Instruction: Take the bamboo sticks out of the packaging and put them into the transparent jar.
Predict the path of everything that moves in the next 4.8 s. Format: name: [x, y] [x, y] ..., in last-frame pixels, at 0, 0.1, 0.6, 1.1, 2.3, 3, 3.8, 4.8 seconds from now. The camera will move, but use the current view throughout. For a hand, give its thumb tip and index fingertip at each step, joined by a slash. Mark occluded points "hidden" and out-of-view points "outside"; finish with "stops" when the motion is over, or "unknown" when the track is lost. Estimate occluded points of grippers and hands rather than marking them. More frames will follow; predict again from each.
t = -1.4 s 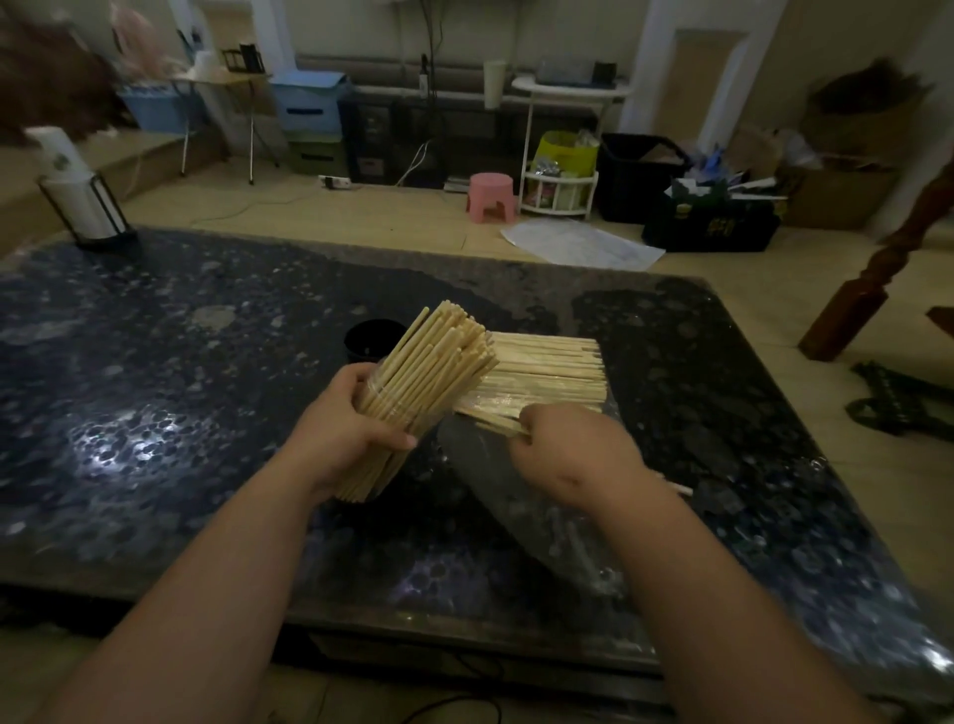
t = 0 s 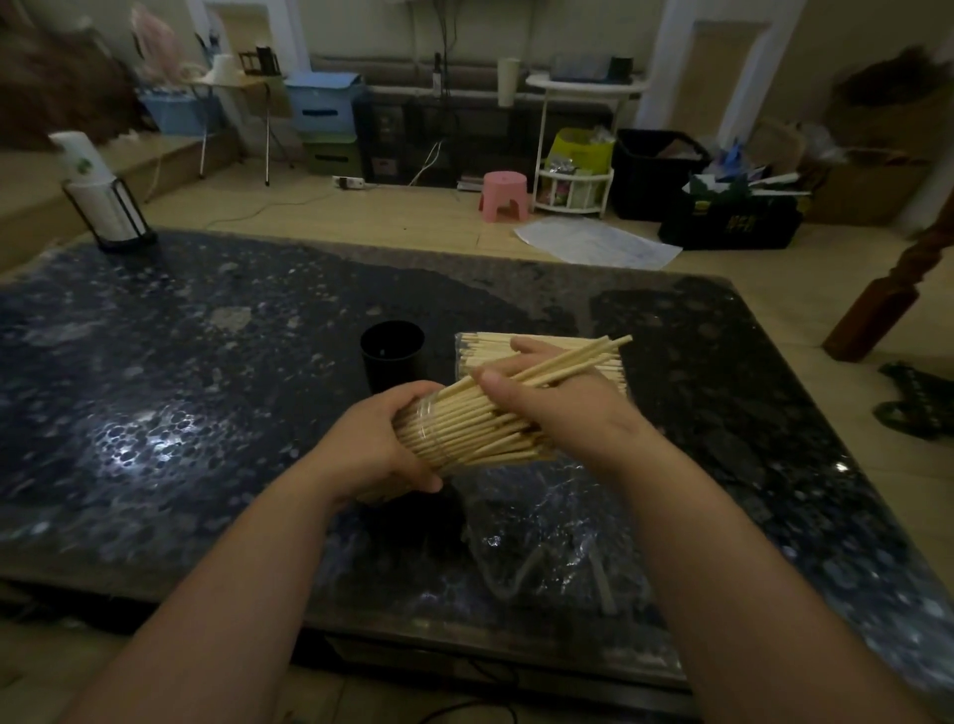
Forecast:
transparent jar of bamboo sticks: [410, 445] [409, 444] [408, 442] [407, 431] [398, 423] [402, 424] [404, 427] [412, 434]
small bunch of bamboo sticks: [529, 376] [523, 370] [468, 385] hidden hidden hidden hidden hidden
small bunch of bamboo sticks: hidden hidden hidden hidden [541, 419] [544, 429] [557, 492] [595, 419]
left hand: [437, 488]/[453, 397] [438, 486]/[451, 392] [439, 486]/[451, 393] [434, 471]/[429, 378] [429, 437]/[407, 365] [427, 440]/[410, 367] [439, 445]/[416, 368] [442, 463]/[428, 378]
right hand: [473, 384]/[469, 373] [478, 367]/[483, 335] [528, 325]/[507, 309] [535, 333]/[510, 316] [497, 438]/[510, 403] [508, 445]/[505, 418] [523, 486]/[523, 480] [541, 399]/[562, 422]

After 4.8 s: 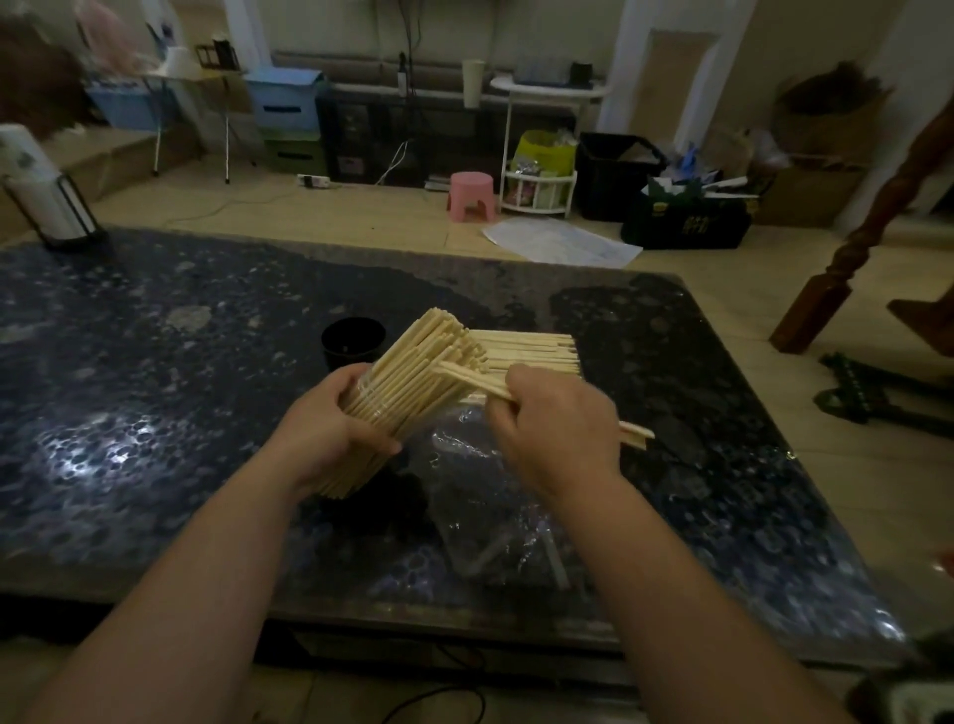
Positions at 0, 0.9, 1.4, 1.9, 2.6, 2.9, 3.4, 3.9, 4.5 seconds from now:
small bunch of bamboo sticks: [543, 403] [515, 336] [492, 354] [511, 346] [439, 384] hidden hidden hidden hidden
left hand: [402, 452]/[388, 371] [399, 469]/[405, 380] [403, 476]/[413, 385] [406, 475]/[418, 383] [407, 476]/[420, 384] [406, 473]/[417, 383] [403, 452]/[393, 371] [393, 423]/[371, 359] [389, 417]/[370, 356]
right hand: [492, 386]/[512, 407] [529, 288]/[496, 326] [506, 311]/[481, 347] [520, 301]/[496, 338] [465, 336]/[449, 352] [438, 354]/[455, 314] [516, 374]/[512, 381] [482, 457]/[465, 428] [458, 421]/[468, 389]

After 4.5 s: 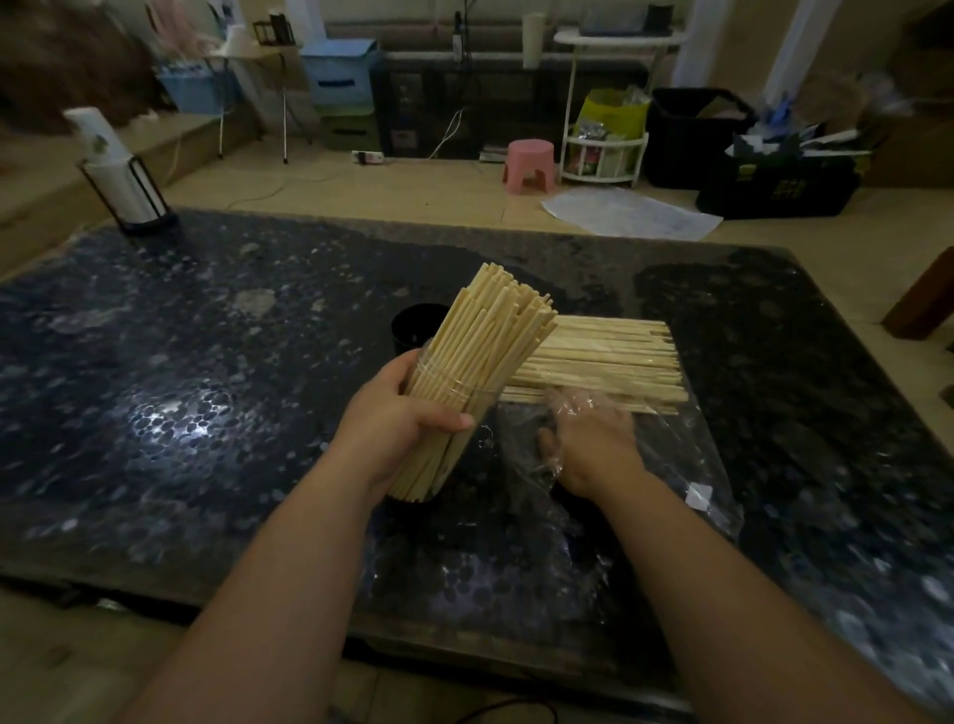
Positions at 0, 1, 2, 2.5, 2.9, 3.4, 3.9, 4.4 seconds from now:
transparent jar of bamboo sticks: [441, 417] [437, 416] [444, 423] [452, 433] [449, 437] [455, 439] [453, 446] [459, 450]
small bunch of bamboo sticks: [592, 402] [595, 421] [624, 507] [676, 490] [683, 410] [706, 329] [672, 336] [666, 344]
left hand: [473, 425]/[445, 351] [473, 426]/[450, 350] [485, 437]/[446, 352] [483, 457]/[459, 368] [491, 471]/[471, 369] [484, 483]/[486, 379] [486, 491]/[493, 385] [489, 497]/[507, 396]
right hand: [540, 423]/[548, 386] [552, 427]/[548, 409] [577, 483]/[568, 477] [584, 483]/[590, 465] [617, 387]/[644, 411] [674, 281]/[653, 289] [681, 277]/[640, 330] [681, 283]/[642, 331]

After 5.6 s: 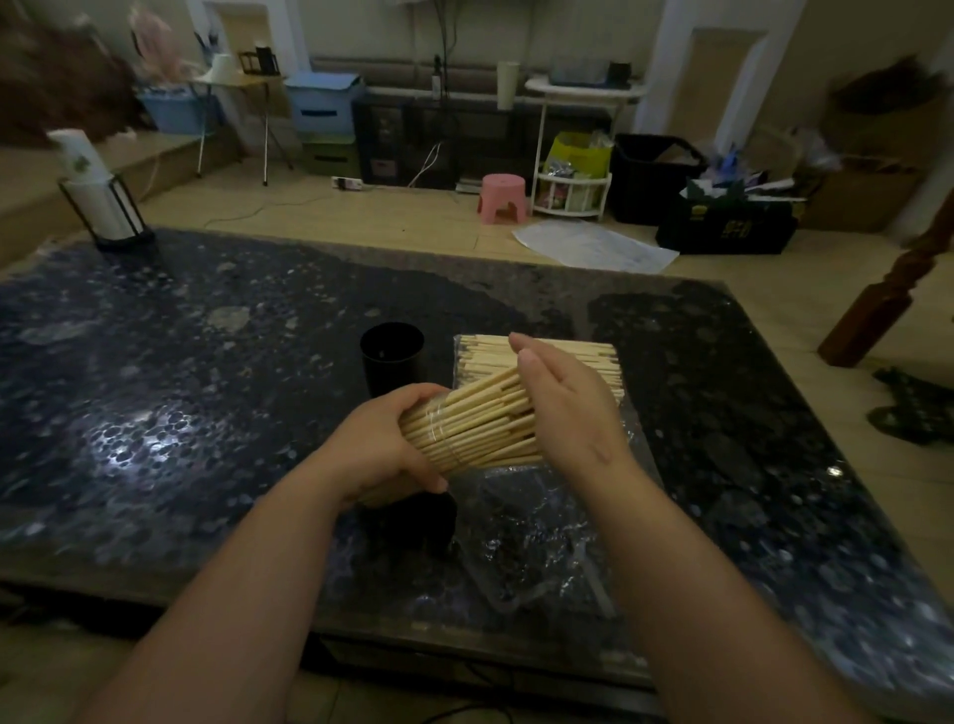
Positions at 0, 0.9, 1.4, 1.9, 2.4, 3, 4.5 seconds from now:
transparent jar of bamboo sticks: [414, 448] [410, 443] [402, 433] stops
small bunch of bamboo sticks: hidden hidden [554, 425] [547, 433] [547, 436] [546, 437] [555, 475]
left hand: [442, 490]/[456, 399] [443, 473]/[435, 382] [430, 448]/[413, 373] [430, 441]/[415, 370] [431, 445]/[417, 371] [432, 444]/[419, 371] [441, 447]/[416, 371]
right hand: [528, 343]/[505, 331] [540, 449]/[533, 471] [513, 459]/[522, 418] [519, 444]/[511, 415] [519, 443]/[512, 420] [508, 448]/[510, 418] [535, 485]/[529, 454]

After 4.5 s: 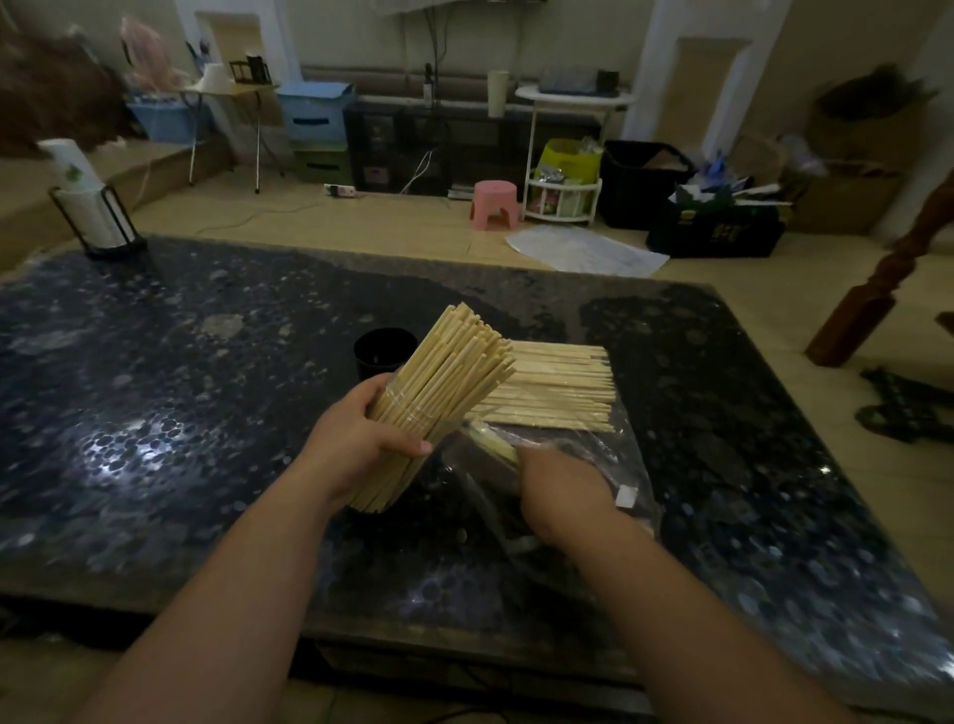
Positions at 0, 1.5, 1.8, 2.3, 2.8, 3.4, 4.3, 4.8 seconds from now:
transparent jar of bamboo sticks: [401, 437] [410, 446] [408, 442] [413, 444] [418, 445] [414, 442] [413, 438] [403, 405]
small bunch of bamboo sticks: [549, 476] [603, 355] [599, 355] [571, 369] [561, 377] [517, 390] [479, 395] hidden
left hand: [435, 449]/[410, 375] [442, 506]/[446, 403] [435, 497]/[438, 394] [440, 497]/[440, 394] [448, 497]/[445, 394] [441, 493]/[441, 392] [444, 490]/[441, 388] [440, 423]/[393, 347]
right hand: [529, 486]/[523, 456] [579, 318]/[572, 328] [602, 314]/[571, 354] [545, 336]/[540, 357] [529, 353]/[535, 363] [533, 350]/[502, 370] [534, 347]/[504, 355] [529, 370]/[523, 357]

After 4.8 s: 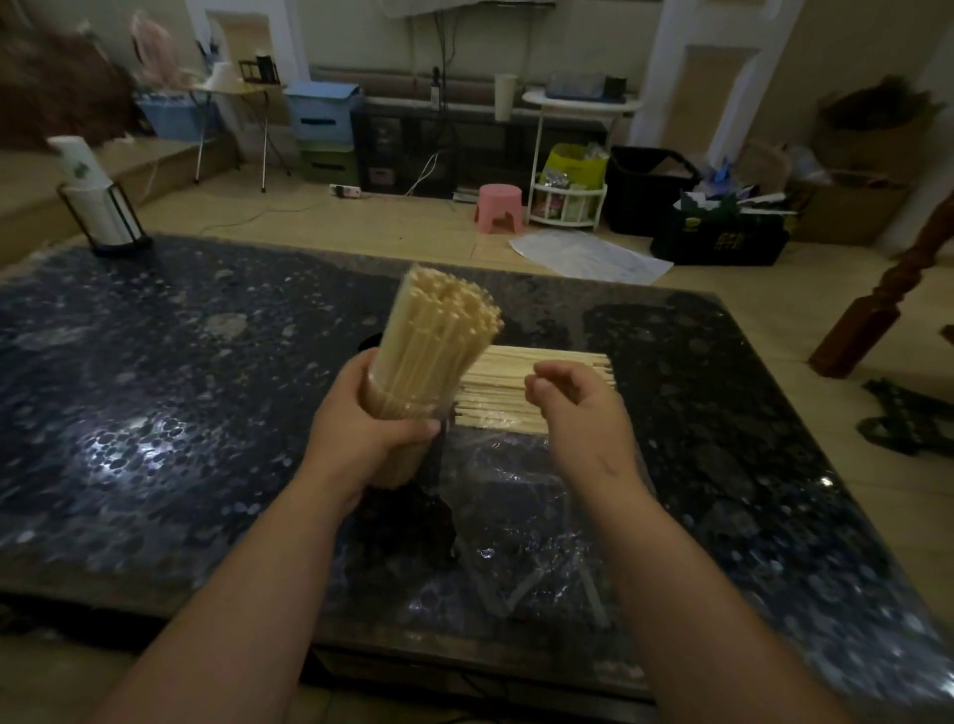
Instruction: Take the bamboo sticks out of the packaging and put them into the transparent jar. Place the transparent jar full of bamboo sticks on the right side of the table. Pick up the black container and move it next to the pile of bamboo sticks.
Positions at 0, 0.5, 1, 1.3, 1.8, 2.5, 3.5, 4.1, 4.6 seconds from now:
transparent jar of bamboo sticks: [405, 411] [476, 379] [640, 377] [701, 373] stops
black cylindrical container: [370, 343] [370, 343] [370, 343] [370, 343] [370, 343] [370, 343] [378, 374] [392, 412] [407, 426]
left hand: [443, 429]/[397, 352] [507, 415]/[467, 337] [616, 370]/[569, 312] [654, 356]/[613, 316] [652, 363]/[617, 325] [488, 359]/[428, 314] [417, 397]/[351, 347] [425, 456]/[376, 384] [422, 476]/[396, 393]
right hand: [532, 378]/[527, 365] [446, 436]/[489, 349] [602, 400]/[656, 357] [667, 388]/[724, 355] [668, 394]/[732, 365] [594, 382]/[598, 377] [533, 423]/[527, 449] [534, 495]/[527, 440] [512, 449]/[508, 418]

